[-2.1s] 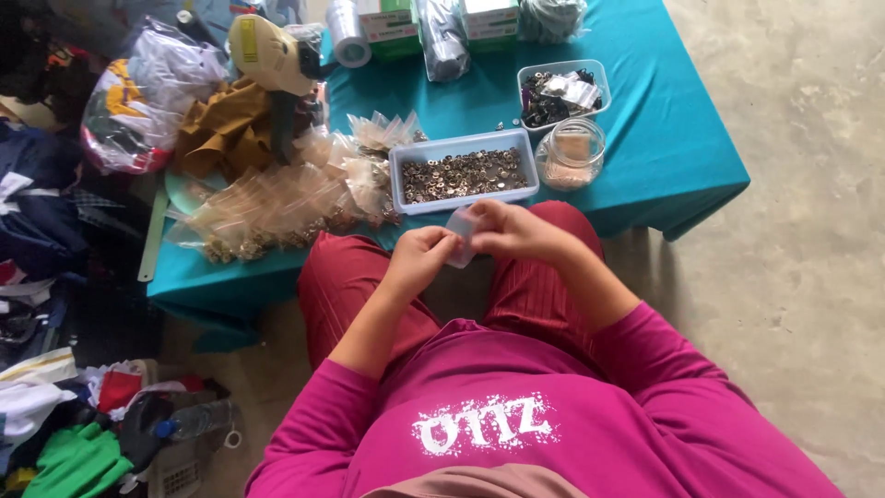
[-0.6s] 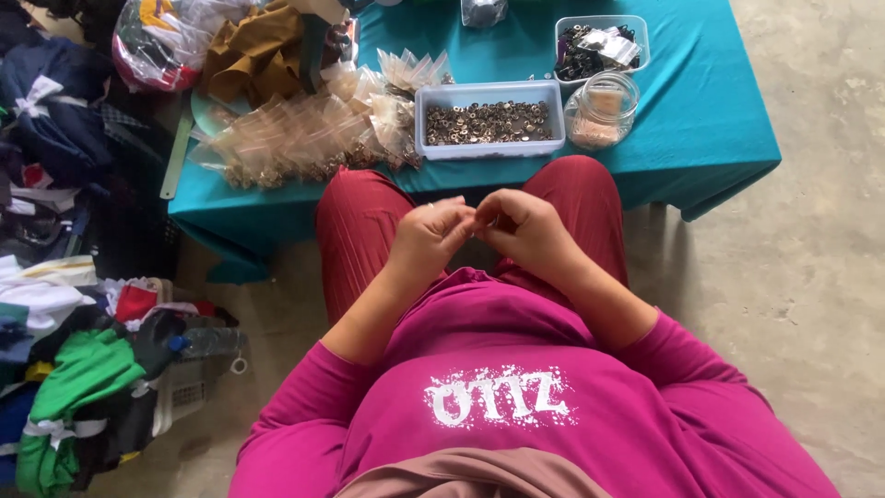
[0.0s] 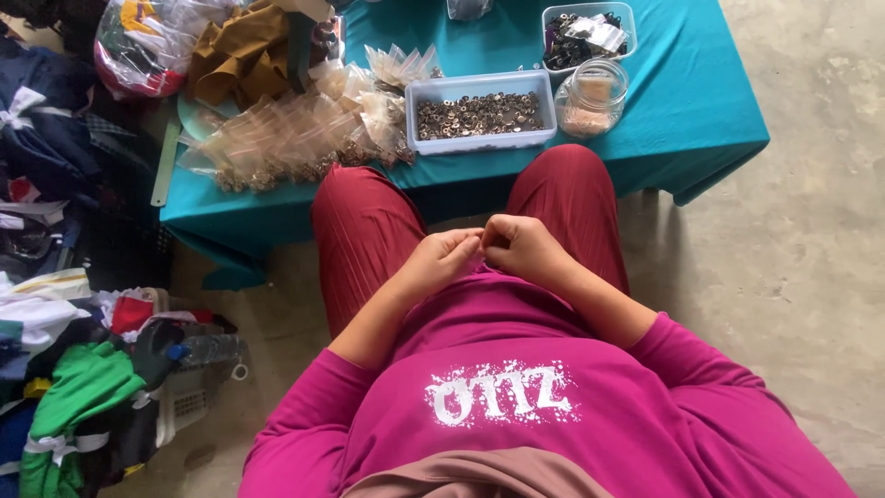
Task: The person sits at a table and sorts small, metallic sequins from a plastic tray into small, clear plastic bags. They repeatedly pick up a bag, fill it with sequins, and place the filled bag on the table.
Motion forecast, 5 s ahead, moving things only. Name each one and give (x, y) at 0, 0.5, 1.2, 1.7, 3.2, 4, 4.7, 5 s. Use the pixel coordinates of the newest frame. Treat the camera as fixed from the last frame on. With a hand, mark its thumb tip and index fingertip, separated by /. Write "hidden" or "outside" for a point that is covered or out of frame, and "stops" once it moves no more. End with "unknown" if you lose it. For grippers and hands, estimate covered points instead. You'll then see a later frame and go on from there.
small clear plastic zip bag: (478, 253) (475, 255) (462, 268) (459, 269) (410, 82) (439, 97) (460, 113) (461, 114)
left hand: (478, 240)/(492, 242) (481, 234)/(500, 229) (480, 246)/(499, 213) (479, 258)/(498, 237) (426, 74)/(413, 59) (452, 105)/(437, 75) (467, 124)/(457, 94) (467, 125)/(458, 98)
right hand: (488, 252)/(481, 247) (496, 241)/(488, 238) (483, 260)/(475, 261) (475, 256)/(465, 259) (471, 107)/(479, 115) (473, 112)/(469, 102) (479, 88)/(477, 77) (470, 99)/(468, 87)

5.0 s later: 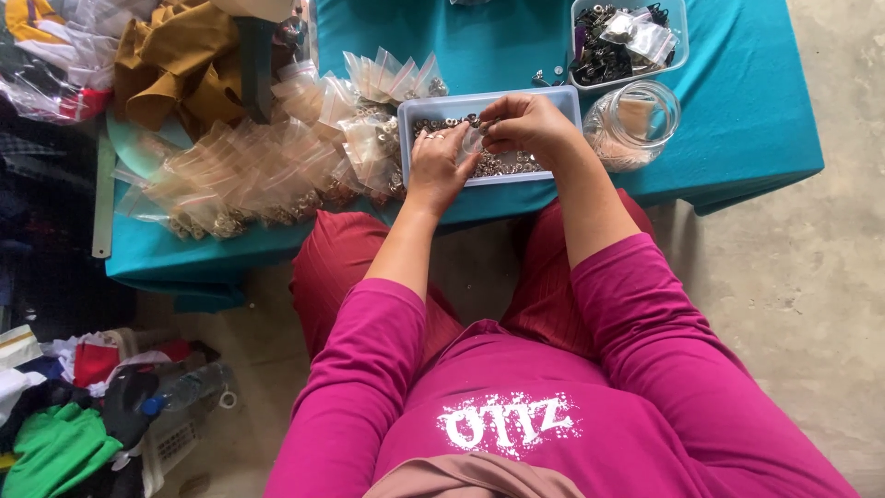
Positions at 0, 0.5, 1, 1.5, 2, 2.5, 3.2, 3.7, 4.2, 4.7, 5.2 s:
small clear plastic zip bag: (470, 142) (469, 143) (469, 144) (470, 145) (470, 146) (471, 146) (461, 135) (445, 131) (453, 133) (460, 133) (465, 139)
left hand: (478, 156)/(466, 123) (477, 158)/(464, 123) (479, 158)/(468, 126) (479, 158)/(469, 126) (479, 158)/(469, 127) (481, 155)/(469, 127) (473, 145)/(458, 117) (463, 130)/(443, 104) (470, 136)/(450, 108) (472, 145)/(457, 116) (473, 150)/(461, 120)
right hand: (485, 134)/(482, 118) (484, 136)/(481, 123) (490, 141)/(477, 120) (492, 137)/(478, 123) (488, 135)/(477, 129) (490, 134)/(469, 129) (499, 133)/(477, 129) (483, 169)/(479, 163) (497, 155)/(482, 146) (496, 117)/(493, 105) (493, 117)/(493, 102)

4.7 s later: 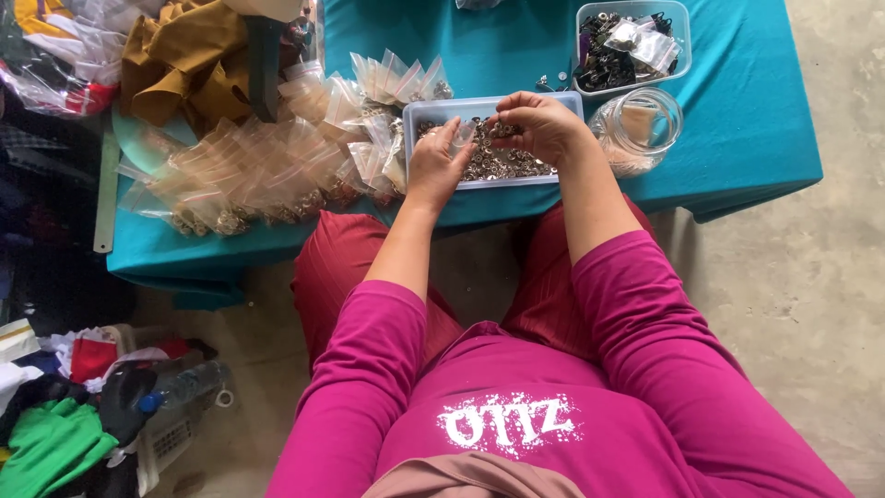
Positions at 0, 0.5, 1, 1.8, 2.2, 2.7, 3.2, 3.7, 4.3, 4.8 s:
right hand: (500, 118)/(497, 107) (497, 118)/(498, 103) (488, 130)/(484, 118) (490, 135)/(481, 122) (489, 133)/(482, 124) (488, 135)/(479, 123) (483, 134)/(476, 121) (481, 130)/(477, 121) (480, 133)/(476, 120) (487, 141)/(474, 122)

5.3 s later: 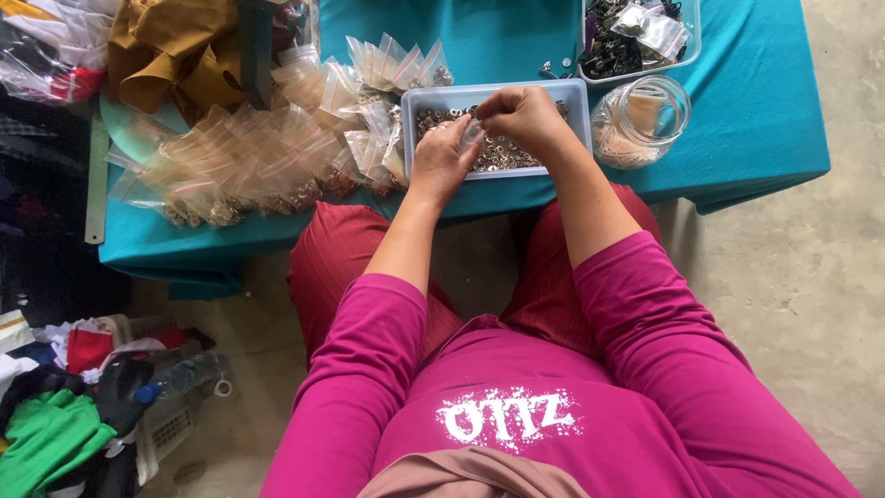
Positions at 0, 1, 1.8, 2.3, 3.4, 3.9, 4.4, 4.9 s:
small clear plastic zip bag: (472, 133) (472, 134) (473, 135) (472, 134) (488, 129) (493, 125) (484, 129) (474, 145)
left hand: (480, 142)/(469, 115) (482, 141)/(471, 114) (480, 144)/(470, 115) (480, 144)/(470, 115) (392, 158)/(388, 162) (384, 130)/(378, 149) (486, 166)/(452, 98) (490, 159)/(474, 119)
right hand: (482, 125)/(476, 114) (487, 121)/(472, 117) (494, 123)/(465, 98) (490, 117)/(464, 90) (502, 112)/(497, 119) (503, 109)/(501, 118) (488, 115)/(485, 122) (485, 136)/(474, 128)

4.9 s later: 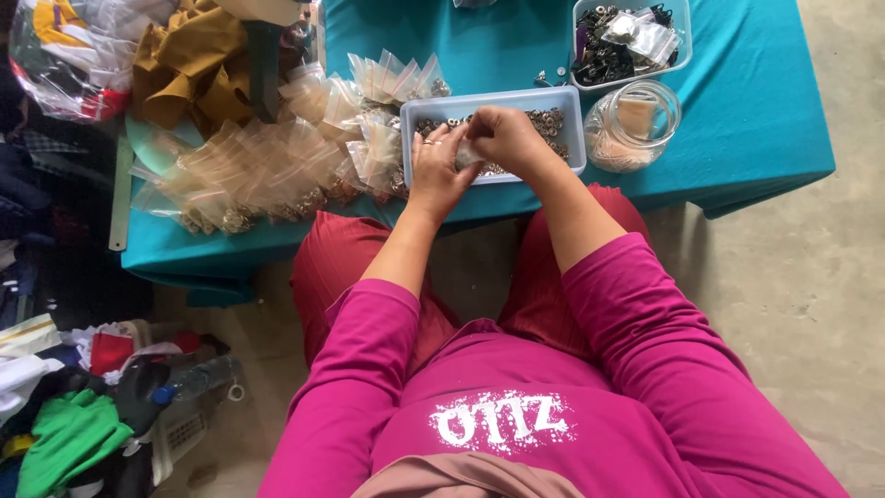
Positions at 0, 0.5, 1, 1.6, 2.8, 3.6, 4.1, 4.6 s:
small clear plastic zip bag: (467, 151) (470, 150) (466, 148) (466, 139) (463, 121) (434, 122) (450, 130) (467, 141)
left hand: (484, 164)/(467, 126) (477, 161)/(467, 120) (485, 158)/(467, 118) (486, 153)/(454, 110) (476, 132)/(463, 104) (455, 129)/(439, 103) (460, 137)/(451, 111) (472, 152)/(465, 121)
right hand: (478, 142)/(468, 134) (476, 139)/(470, 126) (470, 146)/(473, 143) (472, 125)/(476, 122) (480, 90)/(477, 106) (487, 153)/(475, 145) (486, 118)/(486, 109) (490, 131)/(469, 124)

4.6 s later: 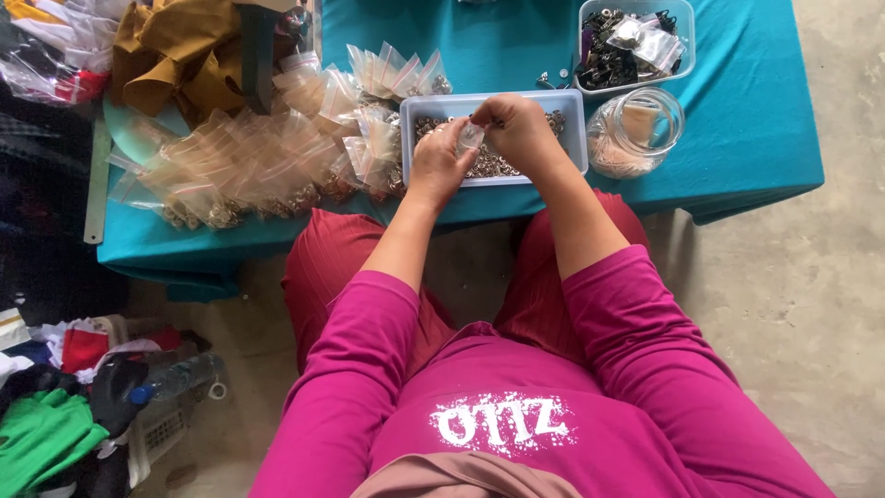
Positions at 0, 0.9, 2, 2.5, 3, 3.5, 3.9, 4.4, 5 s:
small clear plastic zip bag: (469, 138) (455, 130) (448, 153) (219, 214) (326, 181) (316, 177) (331, 175) stops
left hand: (473, 150)/(467, 118) (470, 141)/(461, 106) (448, 160)/(451, 150) (223, 208)/(232, 197) (338, 185)/(342, 177) (309, 183)/(313, 175) (315, 180)/(300, 156) (435, 158)/(433, 129) (440, 176)/(444, 159)
right hand: (495, 130)/(474, 121) (505, 140)/(490, 131) (457, 146)/(460, 136) (473, 139)/(470, 127) (484, 137)/(478, 127) (535, 111)/(531, 106) (680, 76)/(682, 84) (618, 151)/(638, 132) (661, 94)/(659, 97)

